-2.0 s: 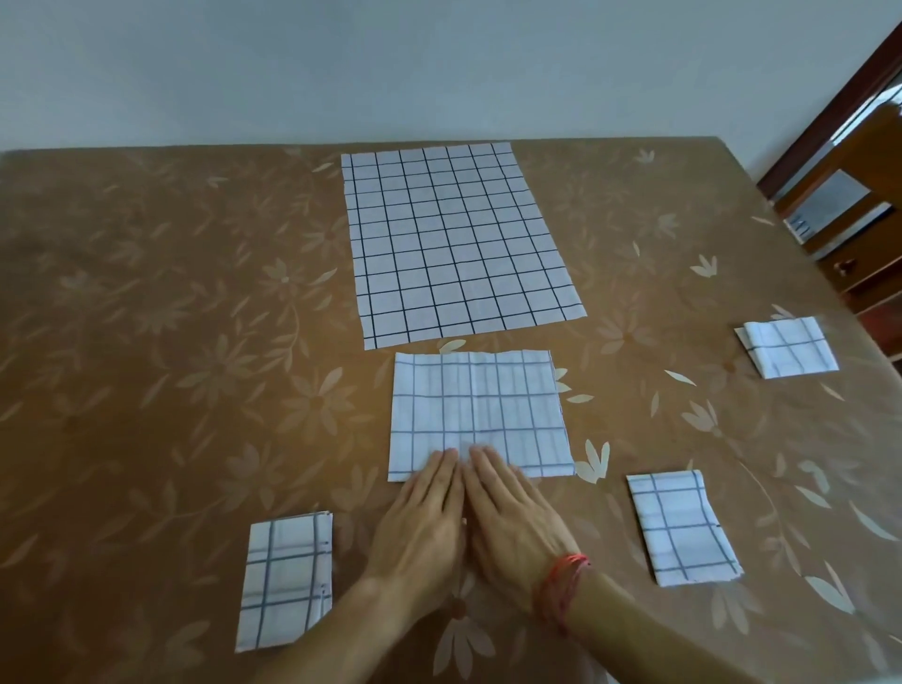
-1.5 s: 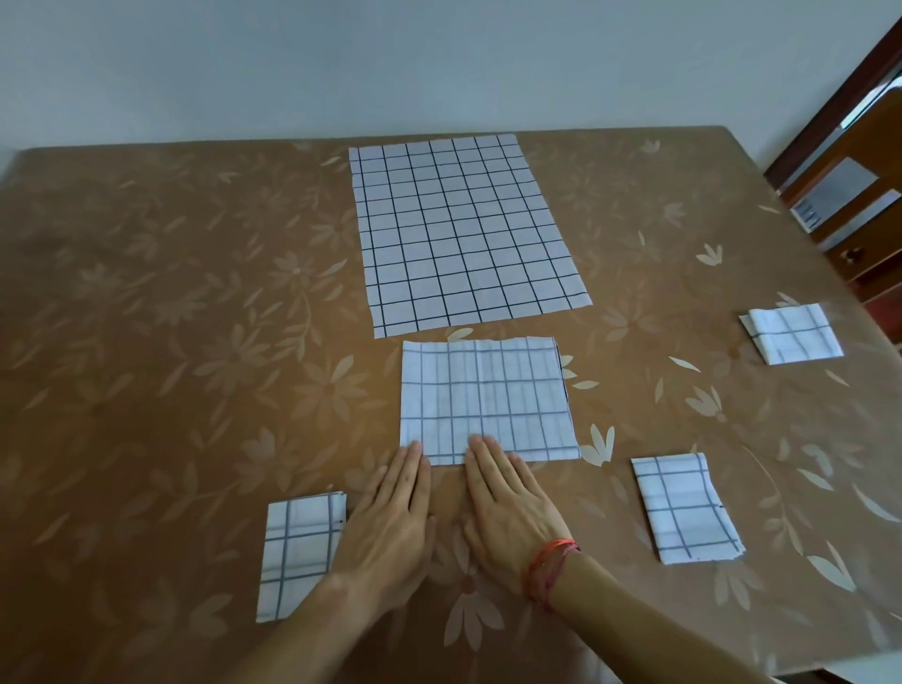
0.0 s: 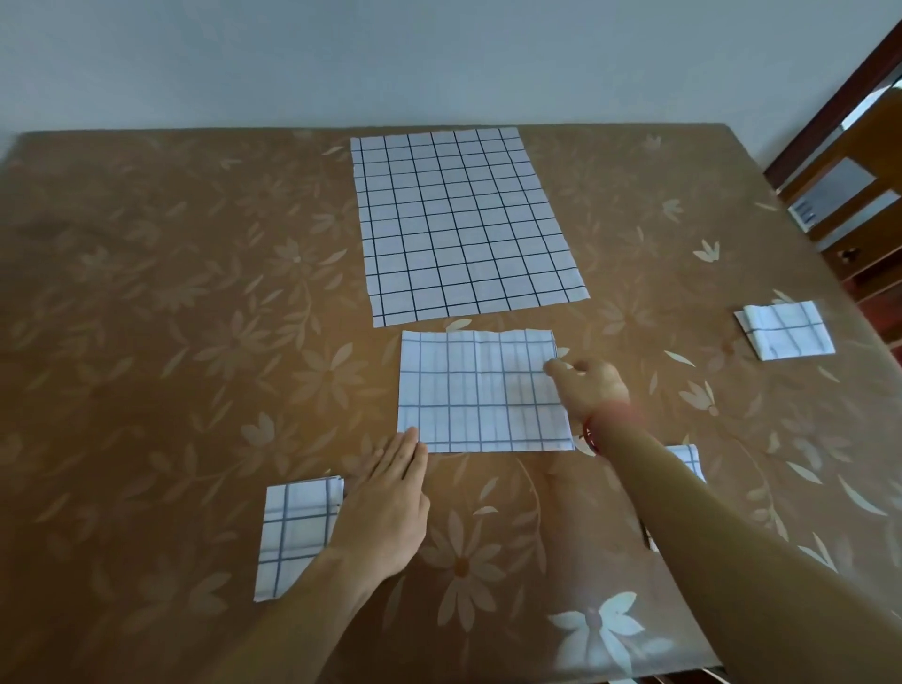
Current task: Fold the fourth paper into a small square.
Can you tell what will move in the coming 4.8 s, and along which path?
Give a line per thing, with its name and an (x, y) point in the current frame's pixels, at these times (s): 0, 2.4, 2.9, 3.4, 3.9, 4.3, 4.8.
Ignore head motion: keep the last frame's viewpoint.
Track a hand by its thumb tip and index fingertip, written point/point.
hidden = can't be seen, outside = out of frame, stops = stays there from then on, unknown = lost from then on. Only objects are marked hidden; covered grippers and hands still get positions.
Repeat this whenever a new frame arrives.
white checked paper sheet: (482, 391) (485, 440) (488, 417) (481, 406) (483, 406) (490, 401) (477, 408)
left hand: (417, 484)/(421, 425) (411, 512)/(426, 478) (423, 443)/(419, 425) (425, 424)/(417, 396) (419, 423)/(417, 389) (425, 423)/(418, 383) (423, 422)/(416, 380)
right hand: (548, 362)/(557, 371) (563, 503)/(553, 492) (544, 429)/(557, 441) (532, 401)/(540, 402) (528, 399)/(545, 371) (432, 421)/(434, 376) (490, 423)/(498, 369)

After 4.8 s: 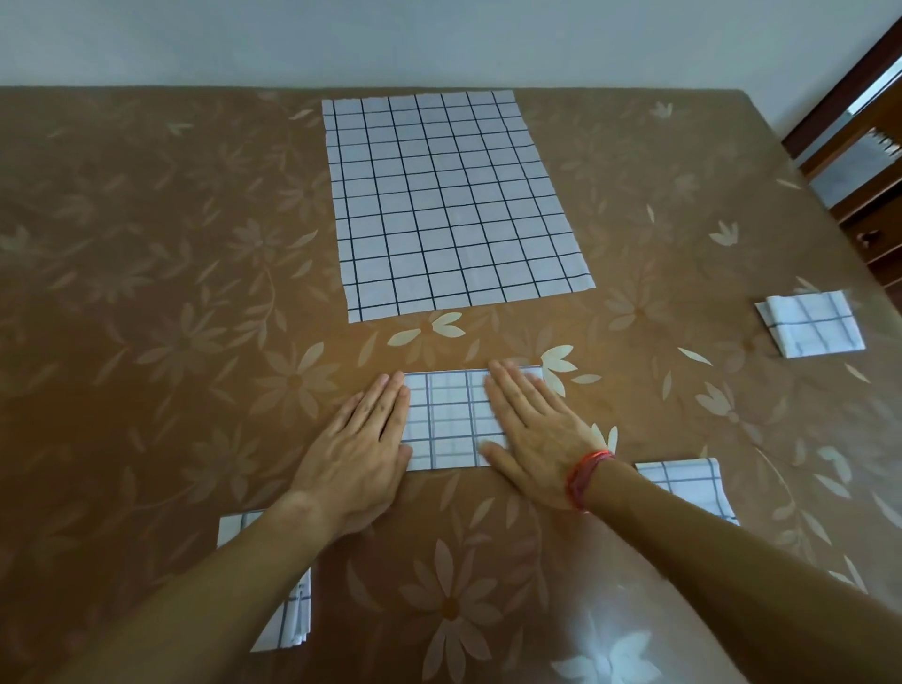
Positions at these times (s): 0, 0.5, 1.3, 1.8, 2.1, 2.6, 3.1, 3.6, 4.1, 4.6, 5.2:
white checked paper sheet: (468, 419) (474, 417) (473, 418) (481, 424) (498, 402) (483, 457) (476, 463) (470, 445) (466, 436) (468, 434) (480, 420)
left hand: (406, 437)/(398, 386) (406, 436)/(399, 388) (407, 435)/(402, 380) (391, 419)/(392, 359) (435, 469)/(443, 409) (425, 506)/(449, 474) (442, 514)/(446, 494) (422, 479)/(428, 469) (415, 455)/(408, 410) (414, 453)/(422, 410) (418, 454)/(419, 404)
right hand: (483, 437)/(493, 372) (509, 438)/(514, 364) (512, 409)/(509, 375) (516, 388)/(519, 394) (539, 420)/(540, 418) (512, 490)/(516, 487) (513, 558)/(510, 486) (521, 473)/(527, 481) (520, 445)/(511, 430) (514, 437)/(514, 407) (433, 450)/(437, 399)

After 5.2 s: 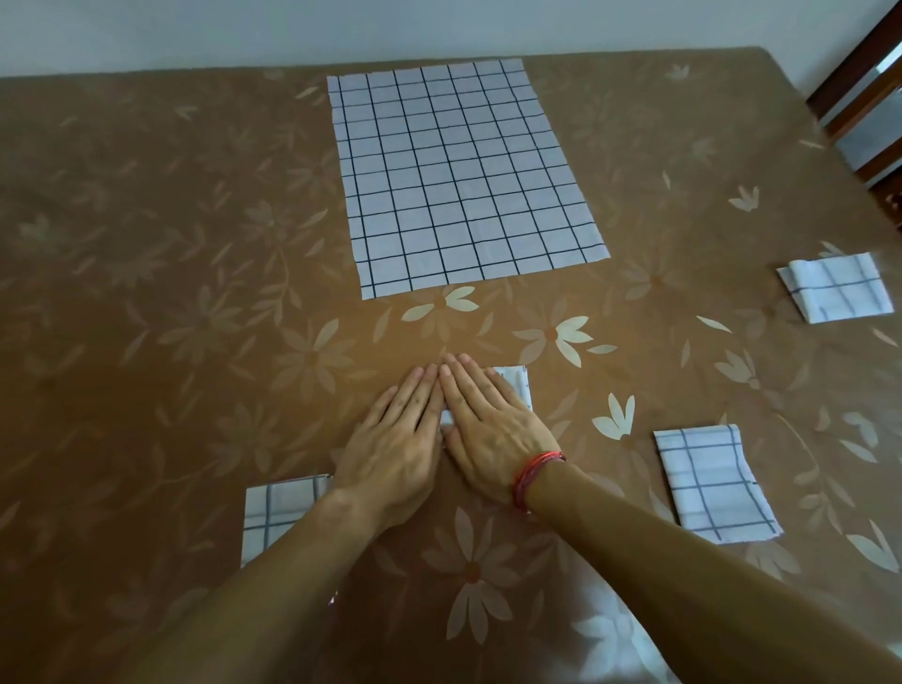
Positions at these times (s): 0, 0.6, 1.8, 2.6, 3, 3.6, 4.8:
white checked paper sheet: (496, 392) (478, 408) (472, 439) (169, 574) outside outside outside
left hand: (435, 426)/(434, 377) (437, 424)/(437, 373) (445, 421)/(443, 413) (99, 659)/(99, 625) outside outside outside
right hand: (450, 422)/(452, 373) (507, 419)/(512, 362) (504, 416)/(503, 396) (255, 572)/(251, 568) outside outside outside

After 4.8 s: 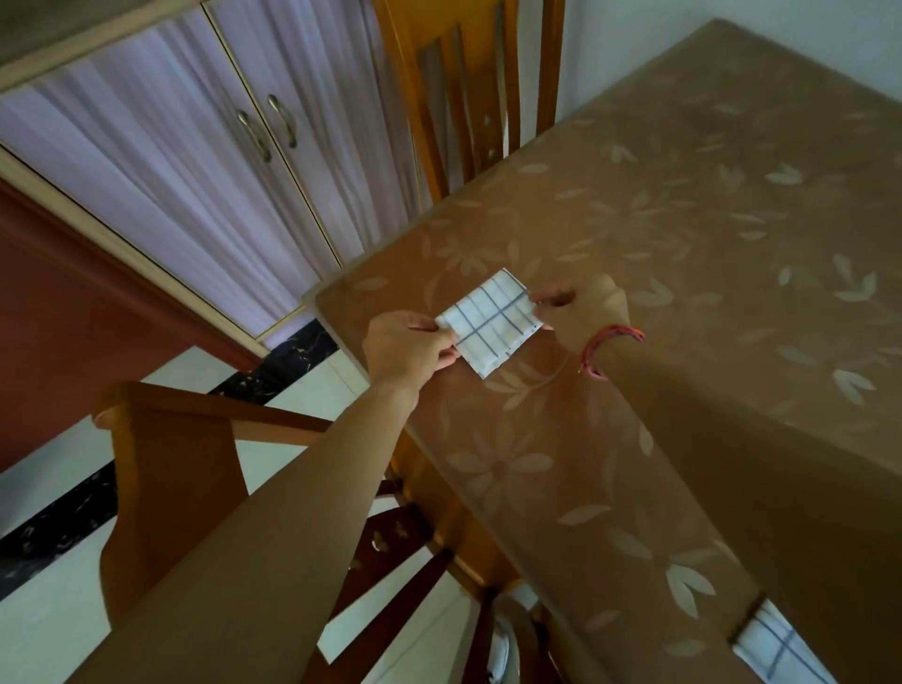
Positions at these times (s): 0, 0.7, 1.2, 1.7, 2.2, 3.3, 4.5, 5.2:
white checked paper sheet: (490, 323) (492, 323) (486, 337) (490, 333) (488, 332) (494, 327) (490, 325) (463, 298)
left hand: (457, 338)/(444, 332) (450, 311)/(443, 295) (490, 359)/(491, 299) (478, 363)/(479, 310) (478, 354)/(475, 302) (466, 277)/(484, 287) (467, 279)/(487, 284) (705, 367)/(688, 323)

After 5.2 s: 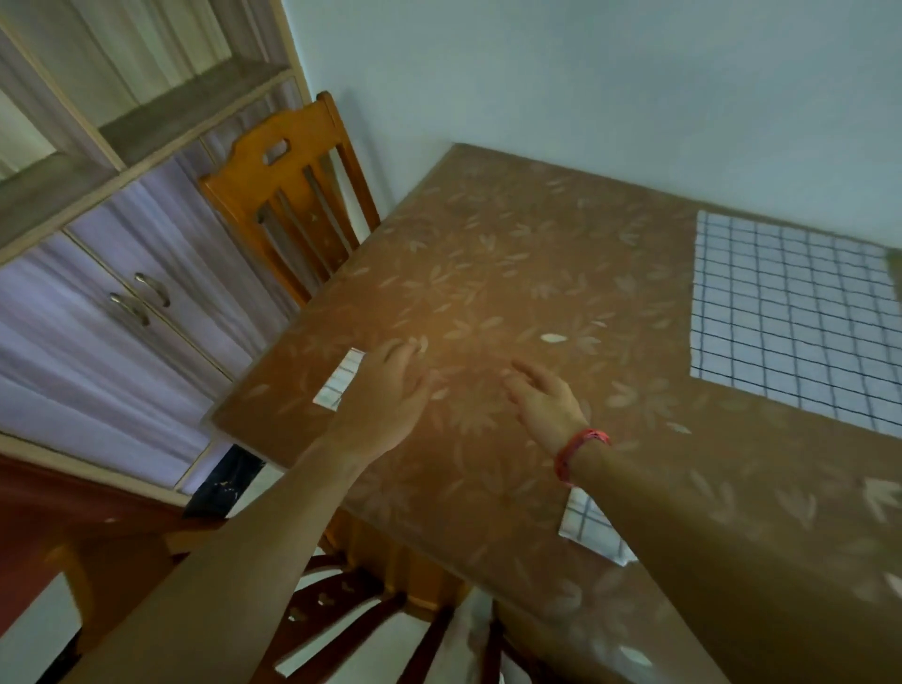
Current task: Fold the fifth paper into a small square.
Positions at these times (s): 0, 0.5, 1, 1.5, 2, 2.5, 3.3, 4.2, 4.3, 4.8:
white paper sheet with black grid: (799, 315) (799, 315) (799, 315) (799, 315) (803, 320) (798, 329) (789, 373) (824, 466) (824, 463) (796, 445)
left hand: (434, 365)/(429, 345) (677, 422)/(639, 367) outside/(836, 406) (852, 418)/(800, 379) (766, 397)/(744, 366) (753, 401)/(731, 381) (746, 401)/(764, 398) (728, 459)/(734, 464) (734, 451)/(739, 458) (739, 368)/(739, 352)
right hand: (498, 368)/(505, 357) (799, 451)/(809, 406) outside outside (866, 416)/(890, 391) (875, 443)/(883, 438) outside outside outside outside

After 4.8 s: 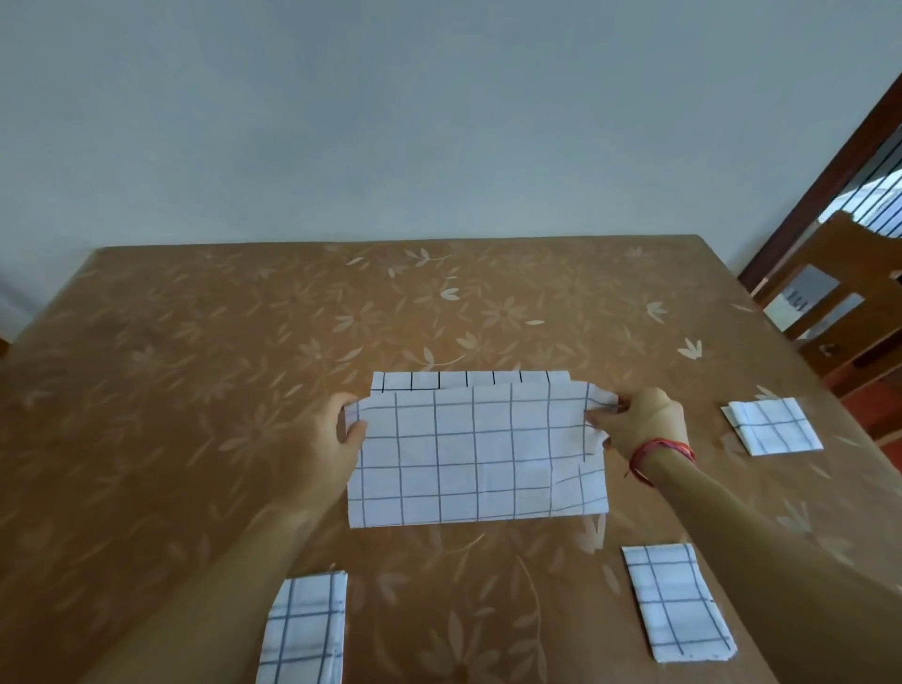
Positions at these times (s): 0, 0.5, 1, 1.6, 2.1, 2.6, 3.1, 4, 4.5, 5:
white paper sheet with black grid: (476, 448) (476, 433) (476, 431) (474, 433) (469, 434) (471, 437) (471, 436) (457, 442) (459, 443) (482, 441)
left hand: (359, 422)/(355, 405) (475, 567)/(471, 529) (471, 532)/(462, 502) (431, 537)/(414, 507) (392, 534)/(378, 487) (384, 527)/(378, 485) (386, 525)/(380, 486) (383, 522)/(383, 479) (383, 523)/(383, 481) (370, 520)/(376, 481)
right hand: (596, 413)/(597, 421) (562, 387)/(568, 379) (490, 518)/(499, 491) (485, 535)/(493, 504) (394, 552)/(406, 520) (496, 533)/(513, 487) (560, 492)/(571, 486) (553, 410)/(563, 424) (517, 437)/(548, 439) (566, 419)/(571, 423)

